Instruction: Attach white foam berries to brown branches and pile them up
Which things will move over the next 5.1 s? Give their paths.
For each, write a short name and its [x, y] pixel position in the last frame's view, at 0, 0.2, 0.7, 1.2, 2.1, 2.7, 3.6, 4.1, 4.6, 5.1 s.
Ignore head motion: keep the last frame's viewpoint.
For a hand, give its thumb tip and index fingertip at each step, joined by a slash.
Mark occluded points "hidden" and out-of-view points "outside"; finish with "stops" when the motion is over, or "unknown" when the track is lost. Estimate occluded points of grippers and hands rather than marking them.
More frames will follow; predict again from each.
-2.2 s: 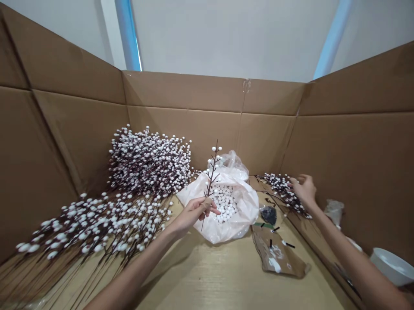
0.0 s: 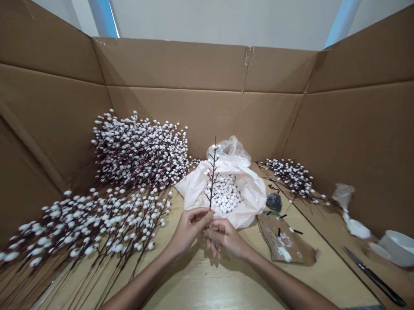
brown branch with white berries: [213, 177] [213, 178] [208, 175] [219, 183] [217, 186] [209, 182] [210, 181] [215, 183] [219, 185] [219, 184]
small black glue applicator stick: [296, 231] [296, 231] [296, 231] [299, 232] [293, 211] [222, 196] [225, 195] [241, 181] [237, 185] [241, 182]
left hand: [216, 215]/[215, 222] [215, 214]/[215, 218] [216, 214]/[214, 209] [223, 224]/[221, 220] [224, 225]/[221, 224] [217, 218]/[216, 217] [217, 218]/[216, 217] [220, 222]/[220, 224] stops
right hand: [201, 231]/[208, 243] [201, 233]/[206, 242] [269, 252]/[257, 238] [300, 236]/[300, 232] [297, 215]/[293, 214] [225, 195]/[224, 198] [229, 195]/[228, 198] [244, 183]/[244, 185] [240, 186]/[239, 188] [244, 183]/[243, 186]

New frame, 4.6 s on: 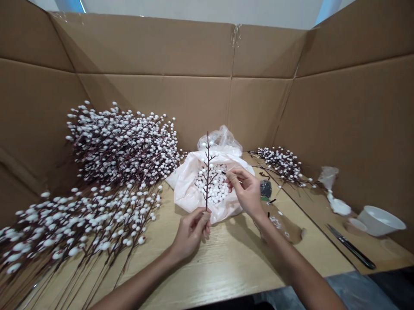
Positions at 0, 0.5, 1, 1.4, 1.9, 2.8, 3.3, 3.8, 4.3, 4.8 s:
brown branch with white berries: [208, 175] [207, 174] [221, 180] [223, 182] [224, 182] [236, 191] [236, 191] [235, 191] [231, 188] [231, 187]
small black glue applicator stick: [224, 173] [229, 170] [243, 163] [242, 163] [248, 161] [270, 157] [270, 156] [281, 153] [285, 186] [285, 213]
left hand: [211, 215]/[213, 216] [210, 214]/[212, 216] [216, 220]/[216, 219] [214, 221]/[216, 219] [215, 221]/[217, 220] [215, 226]/[219, 225] stops
right hand: [227, 174]/[227, 177] [231, 171]/[231, 174] [250, 168]/[249, 167] [248, 169]/[247, 167] [254, 166]/[253, 166] [278, 155]/[276, 158] [275, 156]/[274, 159] [283, 153]/[282, 157] [290, 182]/[289, 185] [289, 210]/[289, 214]

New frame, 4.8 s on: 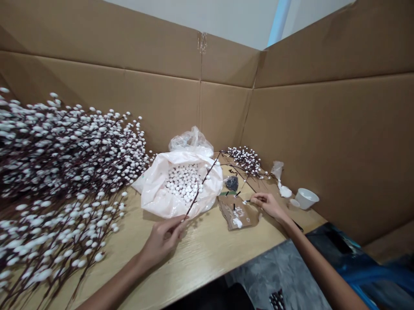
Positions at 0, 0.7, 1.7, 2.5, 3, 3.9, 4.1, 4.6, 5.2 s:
brown branch with white berries: [201, 185] [183, 179] [197, 89] [201, 67] [131, 68] [100, 75] [100, 78] [97, 89] [90, 86]
left hand: [183, 224]/[191, 220] [184, 218]/[186, 215] [177, 190]/[177, 193] [184, 178]/[188, 173] [133, 148]/[129, 130] [131, 145]/[134, 130] [133, 146]/[136, 130] [139, 149]/[140, 141] [145, 152]/[142, 142]
right hand: [249, 199]/[251, 203] [216, 199]/[212, 195] [196, 132]/[198, 141] [201, 119]/[204, 128] [168, 135]/[167, 142] [159, 148]/[158, 155] [159, 148]/[157, 156] [158, 151]/[149, 155] [156, 152]/[142, 152]

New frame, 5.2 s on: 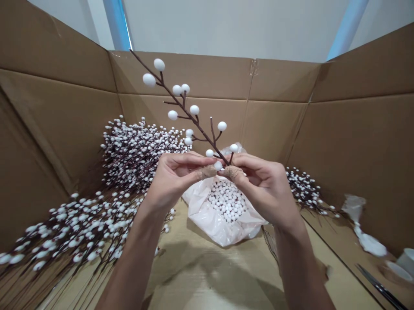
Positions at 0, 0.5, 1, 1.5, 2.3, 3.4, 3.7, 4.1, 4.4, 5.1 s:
brown branch with white berries: [191, 119] [189, 120] [165, 131] [166, 132] [187, 140] [205, 160] [209, 160] [209, 160] [206, 157] [208, 154]
white foam berry: [218, 165] [204, 164] hidden hidden hidden hidden hidden hidden hidden hidden
white foam berry: hidden hidden hidden hidden hidden [234, 160] [234, 159] [231, 161] [227, 163] [224, 164]
left hand: [215, 171]/[216, 163] [191, 155]/[197, 141] [190, 147]/[174, 146] [190, 150]/[173, 137] [201, 165]/[195, 144] [222, 174]/[209, 157] [225, 174]/[214, 155] [225, 175]/[213, 154] [223, 176]/[210, 156] [226, 178]/[204, 156]
right hand: [227, 173]/[218, 172] [212, 169]/[210, 172] [200, 177]/[196, 180] [216, 185]/[210, 187] [216, 195]/[217, 198] [236, 155]/[237, 159] [239, 152]/[236, 156] [235, 155]/[231, 158] [230, 156]/[225, 160] [225, 158]/[222, 159]

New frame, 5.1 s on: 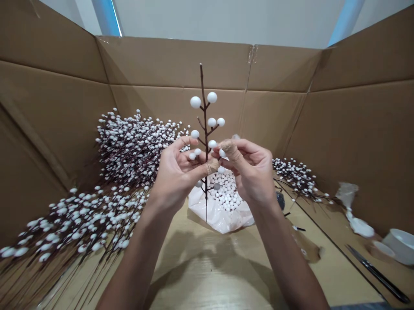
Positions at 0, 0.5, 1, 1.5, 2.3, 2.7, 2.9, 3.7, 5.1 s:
brown branch with white berries: [206, 143] [205, 139] [204, 137] [202, 137] [195, 139] [185, 152] [189, 157] [177, 161] [186, 167]
white foam berry: [223, 152] [223, 152] [221, 152] [218, 152] [215, 146] [195, 133] [193, 129] hidden hidden
left hand: [225, 166]/[203, 145] [225, 165]/[196, 147] [224, 162]/[190, 145] [222, 162]/[185, 145] [214, 156]/[179, 140] [194, 145]/[171, 132] [190, 143]/[177, 132] [168, 132]/[159, 124] [195, 145]/[188, 133]
right hand: [224, 145]/[221, 147] [226, 142]/[221, 148] [225, 141]/[219, 151] [220, 144]/[216, 150] [239, 131]/[217, 139] [203, 198]/[197, 191] [193, 199]/[197, 200] [192, 201]/[197, 206] [216, 190]/[216, 189]

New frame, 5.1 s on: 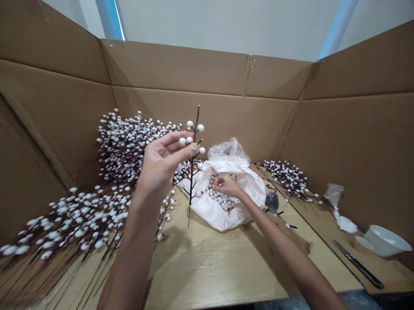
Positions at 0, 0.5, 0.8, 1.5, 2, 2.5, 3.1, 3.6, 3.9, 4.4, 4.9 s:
brown branch with white berries: [192, 167] [198, 170] [198, 172] [203, 174] [211, 174] [213, 176] [212, 173] [210, 174] [224, 186] [208, 186] [189, 190]
white foam berry: hidden hidden hidden [230, 157] [236, 148] [230, 150] [225, 153] [223, 152] [221, 155] hidden hidden
left hand: [200, 147]/[194, 137] [209, 151]/[202, 142] [209, 152]/[203, 142] [215, 157]/[204, 149] [221, 159]/[210, 152] [225, 160]/[210, 155] [226, 160]/[211, 155] [225, 161]/[210, 148] [217, 166]/[210, 144] [211, 150]/[199, 137] [203, 148]/[186, 133]
right hand: [214, 190]/[215, 189] [221, 199]/[214, 197] [220, 199]/[215, 198] [227, 164]/[229, 156] [238, 143]/[233, 145] [234, 144]/[229, 147] [227, 147]/[222, 150] [224, 147]/[220, 150] [222, 149]/[218, 152] [212, 157]/[207, 159] [215, 175]/[215, 183]

